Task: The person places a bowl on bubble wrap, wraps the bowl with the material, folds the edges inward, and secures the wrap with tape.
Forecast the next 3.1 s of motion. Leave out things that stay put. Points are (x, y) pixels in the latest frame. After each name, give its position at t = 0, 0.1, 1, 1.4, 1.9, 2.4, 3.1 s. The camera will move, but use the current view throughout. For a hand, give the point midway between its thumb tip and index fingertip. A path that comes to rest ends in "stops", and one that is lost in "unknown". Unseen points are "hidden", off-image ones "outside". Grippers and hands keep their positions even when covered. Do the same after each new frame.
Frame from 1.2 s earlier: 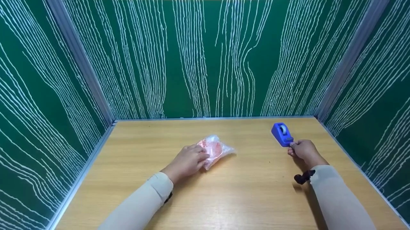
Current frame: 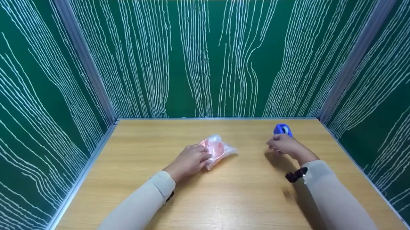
right hand: (275, 142) (269, 142) (224, 149) (224, 151) (222, 149) (223, 150) (224, 143)

